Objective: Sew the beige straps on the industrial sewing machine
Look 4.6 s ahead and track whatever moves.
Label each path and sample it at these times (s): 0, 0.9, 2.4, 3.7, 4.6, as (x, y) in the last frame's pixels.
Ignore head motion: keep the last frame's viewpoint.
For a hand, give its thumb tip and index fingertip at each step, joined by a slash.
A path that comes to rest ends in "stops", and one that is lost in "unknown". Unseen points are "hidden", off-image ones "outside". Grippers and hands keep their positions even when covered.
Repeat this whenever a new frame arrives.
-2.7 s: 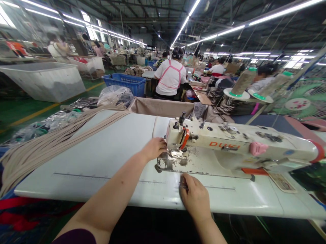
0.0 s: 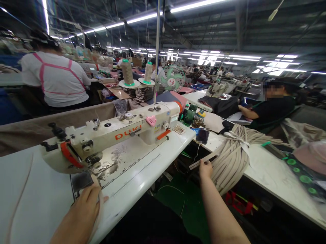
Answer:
beige strap: (100, 207) (101, 204) (105, 217) (99, 189) (86, 174)
beige strap: (205, 159) hidden (168, 158) (140, 173) (136, 180)
left hand: (102, 198)/(103, 191) (102, 192)/(103, 186) (96, 194)/(102, 185) (96, 191)/(100, 187) (90, 193)/(98, 185)

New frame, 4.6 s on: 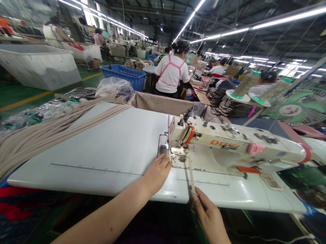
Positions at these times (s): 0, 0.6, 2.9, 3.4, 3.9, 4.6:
beige strap: (170, 150) (169, 145) (148, 132) (141, 137) (133, 143) (117, 136)
beige strap: (193, 186) (190, 184) (171, 161) stops
metal thread snips: hidden hidden (165, 169) (155, 167) (149, 164) (165, 170)
left hand: (167, 165)/(171, 165) (166, 160)/(170, 157) (152, 142)/(148, 145) unknown
right hand: (192, 195)/(189, 186) (191, 194)/(187, 186) (164, 174)/(164, 173) (156, 164)/(152, 172) (150, 161)/(146, 169) (163, 169)/(164, 169)

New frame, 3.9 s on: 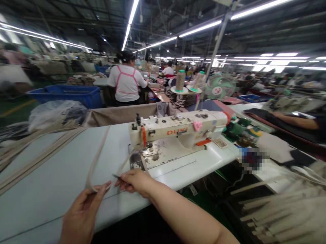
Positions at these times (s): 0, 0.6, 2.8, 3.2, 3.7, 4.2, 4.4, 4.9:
beige strap: (93, 166) (68, 167) hidden hidden hidden hidden hidden hidden
beige strap: (143, 163) (143, 163) (145, 165) (144, 165) (144, 165) (144, 165) (145, 167) (147, 175)
metal thread snips: (119, 178) (138, 175) (142, 186) (146, 186) (145, 186) (146, 186) (146, 186) (160, 171)
left hand: (104, 190)/(104, 188) (61, 198)/(66, 202) unknown
right hand: (120, 175)/(117, 185) (136, 176)/(138, 175) (146, 185)/(148, 169) (146, 187)/(149, 175) (146, 188)/(149, 176) (147, 188)/(148, 173) (149, 187)/(148, 173) (162, 171)/(157, 162)

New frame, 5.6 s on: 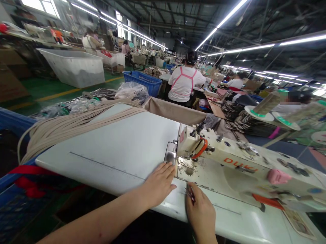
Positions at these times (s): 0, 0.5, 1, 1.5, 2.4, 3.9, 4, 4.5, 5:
beige strap: (176, 166) (176, 156) (176, 154) (176, 136) (171, 132) (151, 161) (148, 157) (170, 194) (169, 191)
left hand: (177, 186)/(178, 168) (177, 177)/(177, 163) (177, 174)/(178, 161) (175, 153)/(179, 153) (174, 155)/(176, 154) (170, 179)/(175, 171) (172, 182)/(174, 173) (173, 188)/(175, 180) (172, 185)/(174, 181)
right hand: (191, 193)/(188, 183) (192, 195)/(189, 184) (192, 196)/(189, 185) (193, 195)/(190, 186) (193, 195)/(190, 186) (190, 201)/(188, 193) (190, 200)/(189, 191) outside outside

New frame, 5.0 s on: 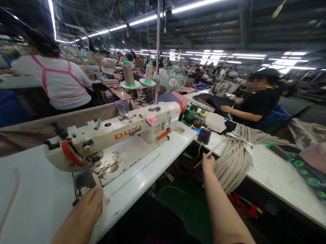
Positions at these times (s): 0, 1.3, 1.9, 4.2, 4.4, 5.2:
beige strap: (103, 203) (108, 208) (101, 219) (72, 167) (74, 166) (79, 162)
beige strap: (211, 151) (186, 163) (154, 163) hidden hidden (112, 186)
left hand: (103, 195)/(104, 189) (105, 199)/(107, 192) (100, 189)/(102, 186) (99, 190)/(100, 187) (98, 190)/(101, 187) (91, 186)/(95, 178)
right hand: (203, 153)/(205, 154) (181, 163)/(179, 168) (150, 181)/(153, 174) unknown

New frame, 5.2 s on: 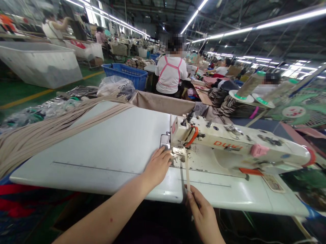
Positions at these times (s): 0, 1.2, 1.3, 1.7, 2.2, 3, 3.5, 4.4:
beige strap: (171, 139) (170, 127) (170, 127) (170, 127) (166, 132) (137, 133) (130, 137) (137, 170)
beige strap: (188, 180) (174, 167) (174, 167) (173, 166) (176, 166) (173, 158) stops
metal thread snips: hidden (177, 179) (177, 179) (177, 179) (181, 167) (158, 164) (150, 166) (147, 167)
right hand: (187, 192)/(183, 185) (175, 179)/(173, 168) (175, 179)/(173, 168) (175, 178)/(172, 166) (181, 170)/(178, 168) (158, 155)/(152, 162) (151, 159)/(147, 167) (135, 167)/(133, 171)

